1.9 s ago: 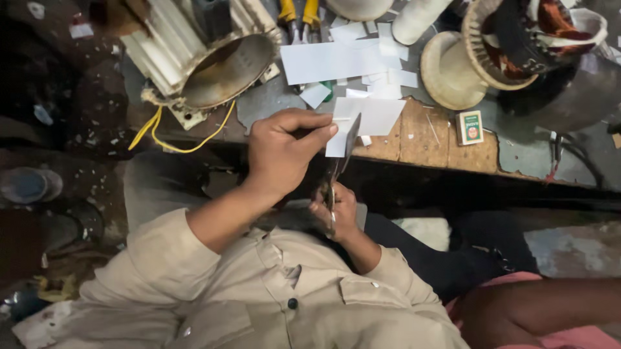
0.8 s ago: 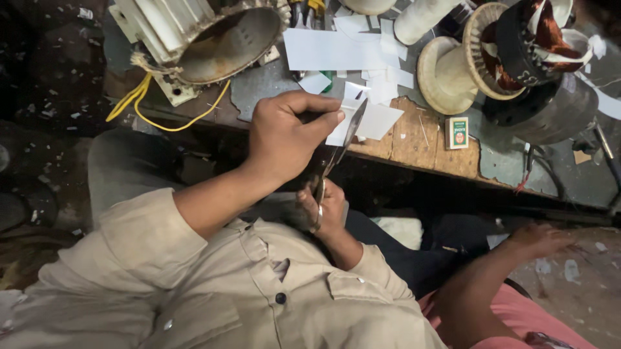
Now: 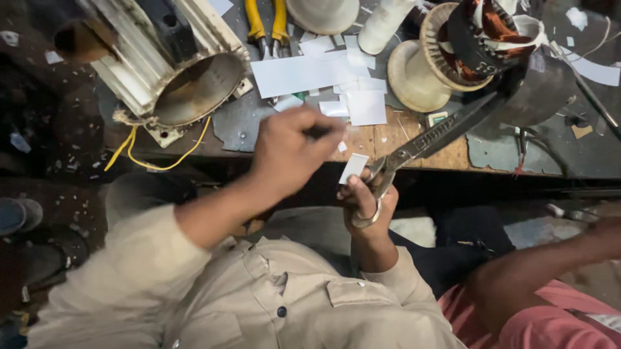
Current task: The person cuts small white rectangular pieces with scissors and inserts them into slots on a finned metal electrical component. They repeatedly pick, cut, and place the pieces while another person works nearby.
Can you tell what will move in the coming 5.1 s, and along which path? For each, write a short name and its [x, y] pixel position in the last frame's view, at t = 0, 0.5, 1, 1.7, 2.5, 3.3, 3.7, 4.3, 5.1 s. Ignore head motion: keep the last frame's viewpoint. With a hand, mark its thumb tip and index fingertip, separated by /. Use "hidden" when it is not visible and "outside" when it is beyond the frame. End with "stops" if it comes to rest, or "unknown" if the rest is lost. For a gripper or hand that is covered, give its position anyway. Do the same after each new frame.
large metal scissors: [400, 157] [396, 164] [396, 161] [409, 156] [417, 153] [402, 151] [379, 175] [314, 175] [323, 175]
small white insulation paper rectangle: [353, 169] [354, 173] [351, 172] [353, 163] [347, 169] [336, 157] [322, 144] [308, 143] [321, 146]
white insulation paper sheet: [366, 107] [368, 96] [366, 95] [341, 126] [317, 179] [347, 130] [341, 121] [328, 122] [345, 123]
left hand: [342, 130]/[338, 123] [345, 108]/[343, 85] [349, 115]/[338, 109] [322, 129]/[317, 121] [323, 161]/[322, 152] [324, 157]/[322, 149] [314, 141]/[312, 131] [301, 139]/[297, 131] [315, 140]/[312, 131]
right hand: [351, 185]/[352, 183] [354, 184]/[355, 182] [352, 182]/[354, 179] [357, 172]/[356, 173] [353, 177]/[359, 180] [345, 168]/[339, 175] [322, 193]/[332, 197] [291, 219]/[304, 212] [297, 207]/[310, 210]

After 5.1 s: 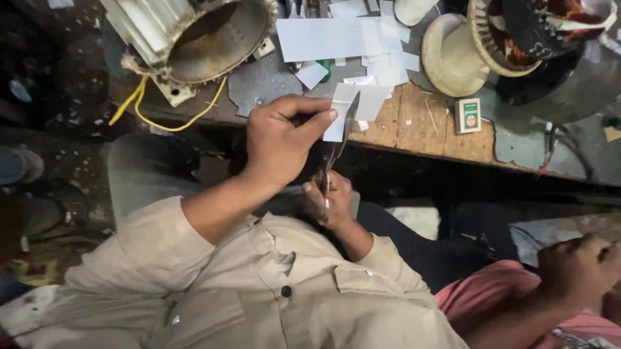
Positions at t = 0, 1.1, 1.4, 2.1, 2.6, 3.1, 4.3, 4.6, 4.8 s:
large metal scissors: [332, 155] [338, 146] [330, 148] [408, 146] [404, 140] [407, 141] [371, 165] [322, 164] [322, 155]
small white insulation paper rectangle: [336, 123] [343, 111] [336, 108] [363, 152] [354, 151] [360, 152] [335, 115] [325, 109] [321, 115]
white insulation paper sheet: [363, 101] [369, 98] [366, 65] [366, 65] [366, 65] [366, 48] [350, 98] [337, 94] [335, 97]
left hand: [330, 115]/[327, 107] [337, 102]/[335, 89] [333, 103]/[328, 79] [357, 92]/[352, 71] [350, 71]/[329, 44] [369, 47]/[356, 41] [325, 109]/[325, 100] [316, 104]/[314, 95] [312, 110]/[310, 100]
right hand: [302, 185]/[315, 190] [303, 183]/[312, 190] [300, 181]/[311, 188] [364, 160]/[365, 160] [355, 159]/[355, 159] [361, 161]/[361, 159] [317, 178]/[332, 175] [292, 204]/[307, 195] [293, 199]/[307, 195]

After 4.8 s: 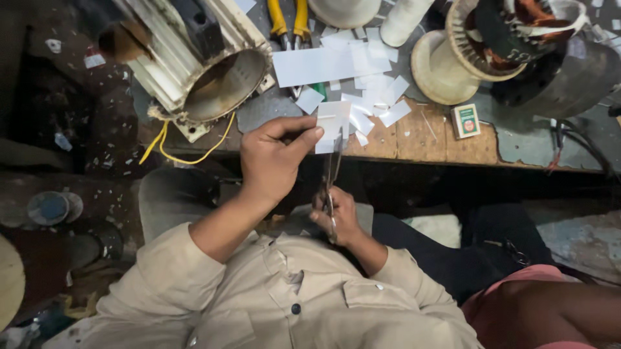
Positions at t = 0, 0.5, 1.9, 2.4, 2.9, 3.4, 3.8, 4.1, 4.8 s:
large metal scissors: [333, 173] [336, 169] [332, 181] [354, 178] [427, 161] [456, 172] [454, 178] [453, 202] [422, 158]
small white insulation paper rectangle: [325, 136] [330, 142] [332, 143] [330, 157] [379, 171] [399, 177] [393, 187] [388, 206] [337, 196]
white insulation paper sheet: [336, 118] [341, 122] [348, 136] [402, 111] [402, 111] [402, 111] [415, 116] [452, 141] [452, 141]
left hand: [316, 133]/[314, 124] [323, 135]/[319, 127] [324, 138]/[321, 128] [327, 155]/[324, 137] [370, 170]/[363, 165] [380, 127]/[379, 113] [385, 125]/[380, 119] [436, 132]/[432, 115] [321, 183]/[326, 178]
right hand: [309, 218]/[322, 212] [312, 209]/[325, 210] [305, 215]/[320, 219] [321, 210]/[326, 209] [372, 184]/[372, 179] [395, 183]/[394, 188] [390, 197]/[394, 199] [388, 209]/[390, 209] [394, 193]/[407, 199]

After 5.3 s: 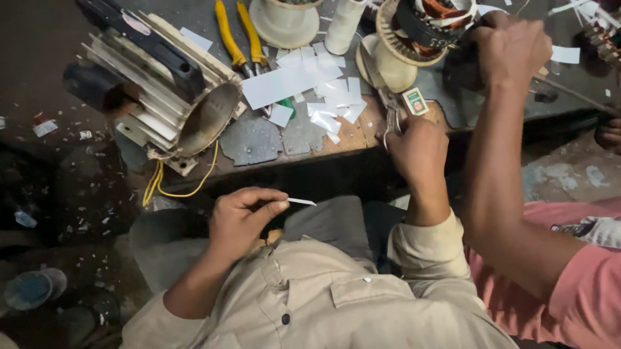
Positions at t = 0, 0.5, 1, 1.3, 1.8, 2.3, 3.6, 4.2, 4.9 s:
large metal scissors: [386, 97] [389, 75] [381, 70] [377, 76] stops
small white insulation paper rectangle: [301, 202] [290, 202] [300, 198] [296, 187] [279, 200] [239, 222] hidden hidden hidden
left hand: [284, 204]/[281, 194] [273, 209]/[270, 200] [284, 204]/[281, 195] [285, 198]/[281, 189] [269, 212]/[264, 203] [232, 231]/[230, 225] [205, 217]/[206, 215] stops
right hand: [390, 132]/[402, 128] [388, 107]/[399, 93] [378, 119]/[383, 101] [321, 194]/[320, 170] [289, 209]/[297, 203] [246, 230]/[261, 223] [228, 116]/[240, 116] [224, 128]/[225, 112] [220, 112]/[221, 103]

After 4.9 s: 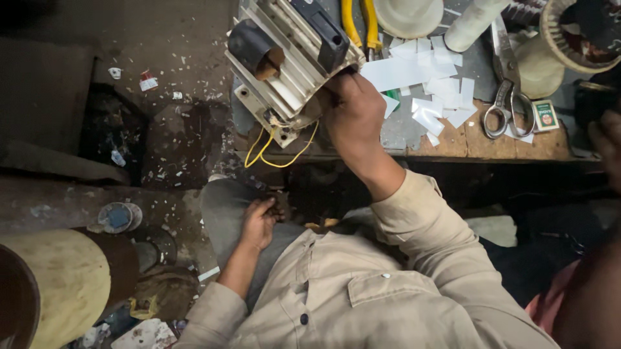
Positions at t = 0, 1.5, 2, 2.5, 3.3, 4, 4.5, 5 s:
white insulation paper strip: [428, 121] [351, 205] [338, 202] [328, 211] [351, 104] [351, 113] [361, 106] [356, 101]
left hand: [273, 194]/[273, 194] [336, 217]/[343, 204] [321, 216]/[318, 204] [321, 225]/[316, 213] [292, 194]/[301, 191] stops
right hand: [321, 94]/[326, 85] [361, 202]/[357, 189] [347, 218]/[353, 210] [330, 213]/[338, 204] [338, 91]/[344, 95] [334, 97]/[342, 89] [345, 94]/[352, 80] [348, 90]/[349, 84]

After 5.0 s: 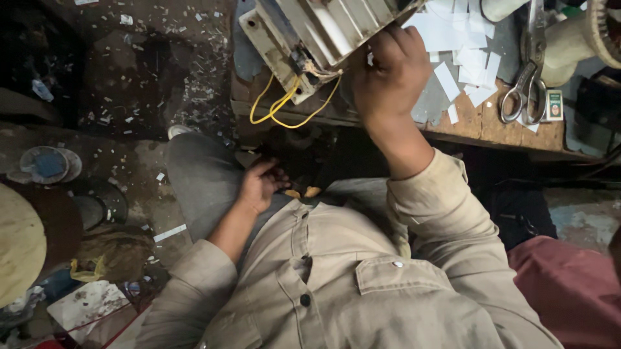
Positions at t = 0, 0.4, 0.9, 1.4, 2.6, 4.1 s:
white insulation paper strip: [446, 81] [446, 81] [446, 81] [407, 137] [308, 182] [351, 65]
left hand: [273, 156]/[279, 154] [271, 156]/[279, 156] [266, 159]/[272, 159] [317, 188]/[315, 170] [279, 181]/[282, 172] [268, 178]/[264, 170]
right hand: [363, 44]/[367, 37] [358, 42]/[363, 39] [392, 82]/[416, 68] [407, 143]/[413, 142] [312, 199]/[325, 189] [327, 42]/[340, 40]

